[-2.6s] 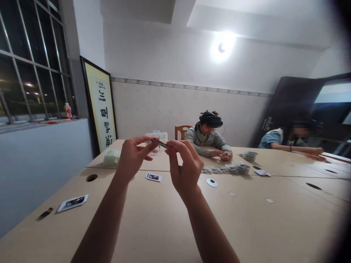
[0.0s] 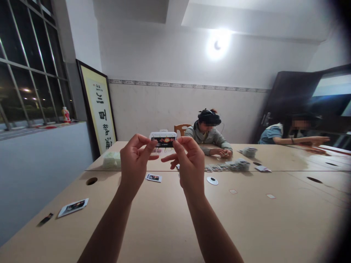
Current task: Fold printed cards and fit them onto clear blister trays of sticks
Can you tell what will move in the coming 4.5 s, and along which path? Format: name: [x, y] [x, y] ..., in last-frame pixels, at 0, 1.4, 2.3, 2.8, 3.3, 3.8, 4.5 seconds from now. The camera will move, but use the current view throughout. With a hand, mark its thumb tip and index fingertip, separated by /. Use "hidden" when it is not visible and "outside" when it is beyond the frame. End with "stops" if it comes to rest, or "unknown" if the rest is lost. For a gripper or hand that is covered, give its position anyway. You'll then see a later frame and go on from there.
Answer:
small clear plastic case of sticks: [163, 143] [163, 143] [164, 141] [159, 139] [158, 138] [162, 141] [163, 144]
left hand: [159, 139]/[150, 146] [160, 139]/[148, 147] [161, 150]/[155, 140] [158, 142]/[152, 137] [156, 140]/[151, 137] [158, 139]/[153, 143] [155, 138]/[150, 144]

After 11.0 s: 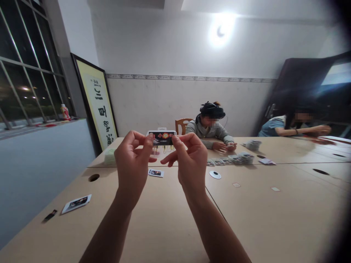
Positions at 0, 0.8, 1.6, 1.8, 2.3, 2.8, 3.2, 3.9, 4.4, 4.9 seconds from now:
small clear plastic case of sticks: [162, 142] [162, 143] [162, 143] [161, 143] [161, 142] [161, 142] [160, 141] [160, 140] [147, 137] [149, 139]
black printed label card: [162, 138] [162, 138] [162, 138] [162, 138] [162, 138] [161, 137] [161, 137] [161, 136] [147, 131] [149, 133]
left hand: [153, 134]/[147, 145] [153, 134]/[146, 145] [152, 134]/[146, 144] [152, 134]/[145, 144] [153, 134]/[146, 144] [154, 133]/[147, 144] [153, 133]/[148, 142] [154, 132]/[148, 141] [140, 128]/[133, 140] [141, 128]/[135, 140]
right hand: [172, 133]/[177, 144] [172, 133]/[176, 144] [172, 133]/[177, 144] [172, 134]/[177, 144] [171, 134]/[176, 144] [170, 133]/[175, 143] [168, 133]/[174, 142] [169, 132]/[174, 140] [156, 125]/[163, 135] [159, 126]/[165, 136]

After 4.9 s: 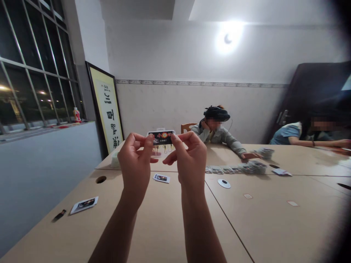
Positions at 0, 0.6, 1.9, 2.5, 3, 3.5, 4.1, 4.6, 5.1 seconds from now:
left hand: [154, 134]/[147, 145] [153, 134]/[146, 145] [153, 133]/[144, 143] [159, 136]/[142, 147] [161, 138]/[141, 146] [156, 135]/[142, 143] [156, 143]/[147, 136] [160, 144]/[149, 134] [161, 146]/[151, 139]
right hand: [171, 132]/[177, 142] [171, 132]/[176, 143] [170, 133]/[176, 144] [167, 132]/[179, 136] [162, 135]/[174, 140] [170, 134]/[174, 139] [173, 140]/[174, 130] [171, 139]/[171, 130] [172, 136]/[169, 139]

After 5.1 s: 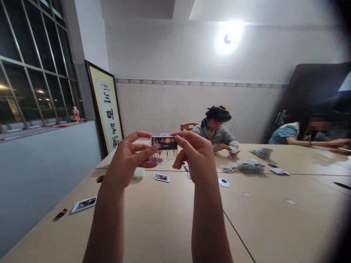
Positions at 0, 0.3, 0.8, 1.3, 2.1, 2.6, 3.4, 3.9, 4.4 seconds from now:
left hand: [163, 146]/[153, 139] [158, 145]/[152, 137] [157, 144]/[152, 137] [163, 160]/[155, 133] [164, 156]/[154, 134] stops
right hand: [174, 135]/[171, 138] [178, 137]/[172, 136] [176, 143]/[173, 134] [173, 141]/[172, 133] [172, 139]/[172, 138] stops

